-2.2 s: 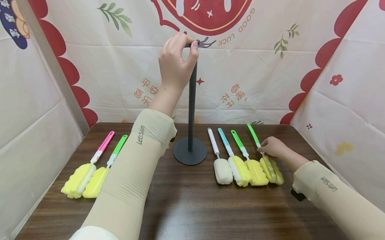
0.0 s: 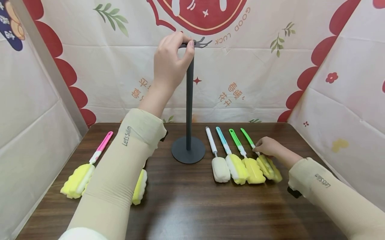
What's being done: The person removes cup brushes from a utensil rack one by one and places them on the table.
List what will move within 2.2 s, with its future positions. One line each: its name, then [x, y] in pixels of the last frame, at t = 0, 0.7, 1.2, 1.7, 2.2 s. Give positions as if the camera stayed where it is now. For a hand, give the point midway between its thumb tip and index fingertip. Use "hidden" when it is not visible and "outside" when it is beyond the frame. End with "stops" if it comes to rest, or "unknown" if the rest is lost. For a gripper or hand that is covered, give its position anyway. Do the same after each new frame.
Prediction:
left hand: [198, 43] [199, 45] [197, 45] [184, 45] [174, 62]
right hand: [260, 151] [263, 149] [253, 131] [241, 117] [238, 112]

